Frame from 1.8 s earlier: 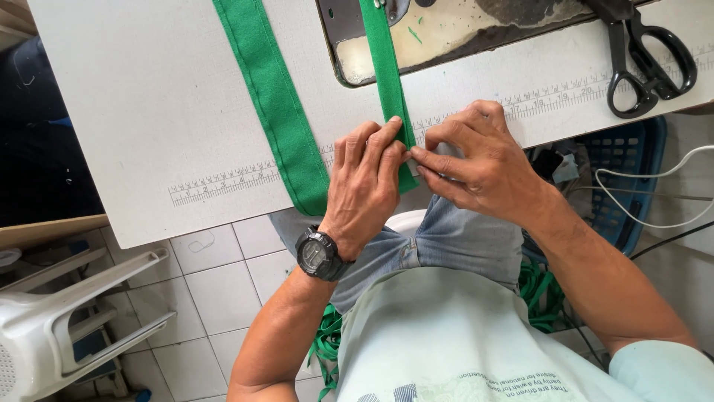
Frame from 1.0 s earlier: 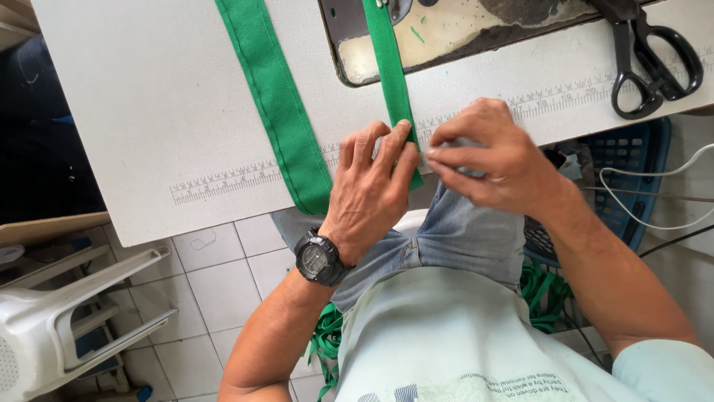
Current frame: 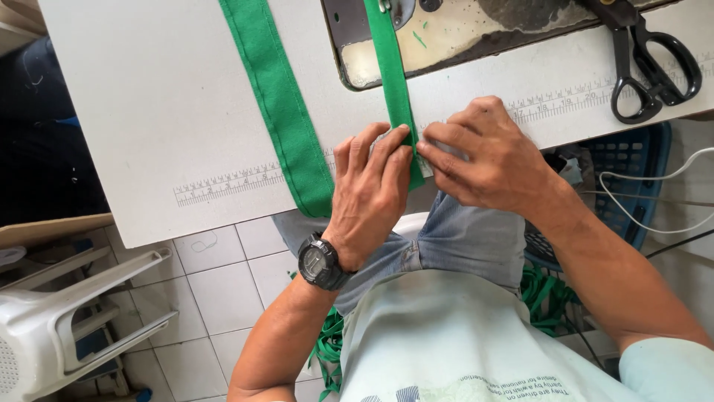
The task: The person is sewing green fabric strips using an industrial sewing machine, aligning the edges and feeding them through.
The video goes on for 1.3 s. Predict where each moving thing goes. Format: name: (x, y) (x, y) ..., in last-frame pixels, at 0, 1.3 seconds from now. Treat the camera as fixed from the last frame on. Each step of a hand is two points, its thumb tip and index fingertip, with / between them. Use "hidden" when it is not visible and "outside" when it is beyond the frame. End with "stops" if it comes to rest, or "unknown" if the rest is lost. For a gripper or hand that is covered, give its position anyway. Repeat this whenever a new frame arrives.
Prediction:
right hand: (430, 158)/(423, 144) (410, 162)/(405, 153)

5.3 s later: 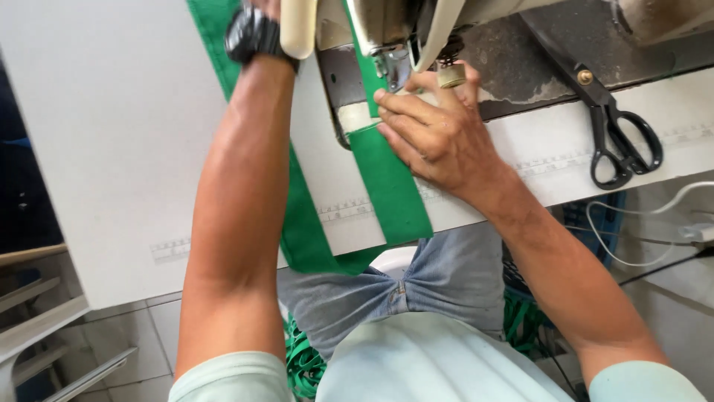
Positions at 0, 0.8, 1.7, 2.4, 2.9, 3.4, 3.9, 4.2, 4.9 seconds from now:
narrow stitched green strip: (369, 73) (366, 67) (369, 65) (371, 60) (372, 59) (368, 56) (371, 58) (372, 61) (361, 65)
wide green fabric strip: (303, 229) (305, 248) (316, 251) (318, 249) (317, 247) (314, 247) (313, 248) (318, 248) (315, 255)
right hand: (374, 120)/(380, 106) (411, 106)/(400, 99) (393, 113)/(389, 101) (409, 103)/(399, 90) (401, 105)/(387, 91) (397, 115)/(387, 105) (397, 122)/(397, 118) (417, 115)/(405, 116) (405, 116)/(386, 97)

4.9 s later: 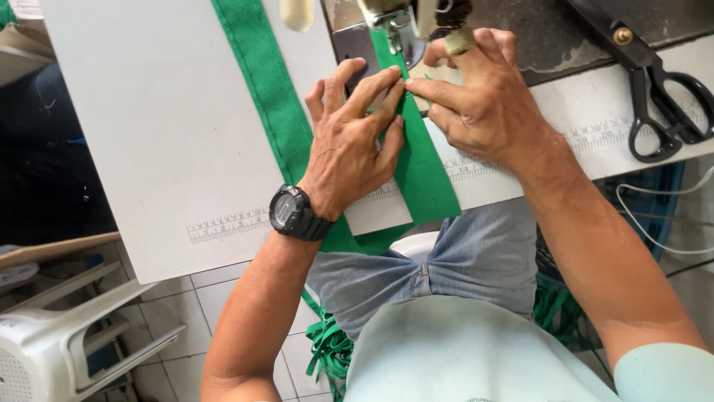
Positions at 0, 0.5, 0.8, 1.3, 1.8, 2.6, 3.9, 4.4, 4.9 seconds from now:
narrow stitched green strip: (383, 48) (390, 46) (390, 40) (389, 41) (389, 40) (391, 42) (383, 37) (377, 17) outside
wide green fabric strip: (338, 238) (330, 225) (329, 220) (331, 223) (335, 228) (344, 230) (334, 226) stops
left hand: (395, 116)/(405, 85) (397, 85)/(390, 79) (400, 71)/(390, 78) (407, 89)/(396, 81) (404, 80)/(398, 78) (398, 89)/(406, 72) (399, 107)/(403, 76) (396, 85)/(400, 54) (405, 74)/(391, 37)
right hand: (429, 98)/(409, 80) (442, 86)/(421, 69) (435, 89)/(416, 70) (430, 90)/(417, 75) (425, 97)/(415, 80) (429, 89)/(418, 73) (422, 88)/(413, 77) (419, 80)/(411, 57) (415, 166)/(423, 142)

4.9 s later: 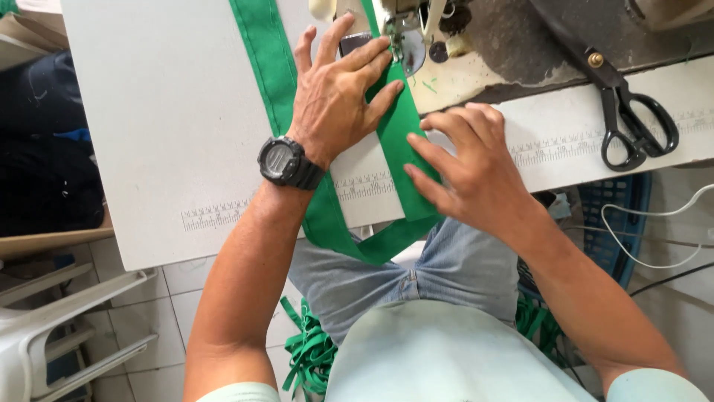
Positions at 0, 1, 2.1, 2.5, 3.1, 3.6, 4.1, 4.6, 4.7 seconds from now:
black tailor scissors: (611, 85) (611, 85) (611, 85) (655, 123) (595, 76) (565, 71) (542, 83) (426, 72) (445, 64)
narrow stitched green strip: (370, 17) (375, 33) stops
wide green fabric strip: (326, 223) (346, 241) (353, 216) (354, 217) (373, 228) (369, 221) (371, 220) (351, 234) (347, 235)
left hand: (400, 85)/(390, 52) (404, 103)/(398, 68) (413, 102)/(382, 95) (380, 75)/(388, 76) (381, 108)/(399, 74) (369, 110)/(383, 103) (381, 115)/(393, 96) (348, 122)/(348, 123) (346, 129)/(342, 129)
right hand: (408, 166)/(416, 143) (452, 242)/(442, 218) (405, 263)/(406, 232) (550, 17)/(559, 13) (447, 75)/(456, 45) (420, 68)/(427, 49) (408, 67)/(410, 50) (443, 71)/(441, 63) (455, 61)/(456, 47)

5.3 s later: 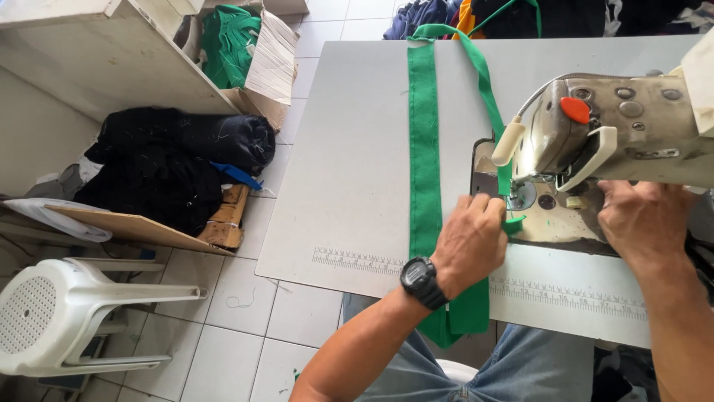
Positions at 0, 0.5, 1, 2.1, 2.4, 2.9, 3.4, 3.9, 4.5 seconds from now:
black tailor scissors: (597, 190) (684, 242) stops
wide green fabric strip: (446, 324) (431, 315) (397, 299) (433, 330) (446, 345) (444, 337) (447, 346) (435, 332) (434, 324)
left hand: (493, 230)/(495, 228) (470, 248)/(453, 197) (513, 350)/(500, 274) (468, 275)/(509, 252) (502, 275)/(512, 260) (500, 263)/(483, 250) (498, 250)/(476, 221) (489, 239)/(492, 219) (496, 232)/(483, 209)
right hand: (611, 198)/(614, 189) (536, 305)/(523, 306) (509, 361)/(500, 352) (615, 354)/(613, 319) (603, 354)/(609, 321) (624, 306)/(636, 320) (603, 307)/(635, 296) (575, 319)/(583, 310) (546, 334)/(549, 329)

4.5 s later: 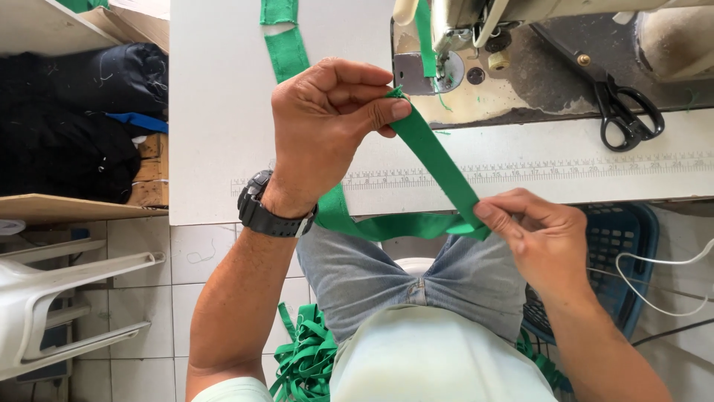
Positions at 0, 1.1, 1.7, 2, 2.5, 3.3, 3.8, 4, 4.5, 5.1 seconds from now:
wide green fabric strip: (363, 229) (383, 215) (382, 216) (385, 216) (391, 215) (384, 214) (372, 215) stops
left hand: (406, 108)/(388, 82) (437, 114)/(435, 92) (436, 107)/(437, 92) (443, 112)/(435, 114) (441, 127)/(431, 106) (456, 137)/(436, 91) (454, 132)/(436, 85) stops
right hand: (478, 211)/(481, 205) (443, 220)/(445, 209) (442, 217)/(447, 205) (445, 215)/(450, 204) (447, 214)/(452, 202) (450, 205)/(454, 194) (467, 102)/(445, 89) (464, 100)/(443, 86) (462, 104)/(441, 87) (465, 106)/(442, 87)

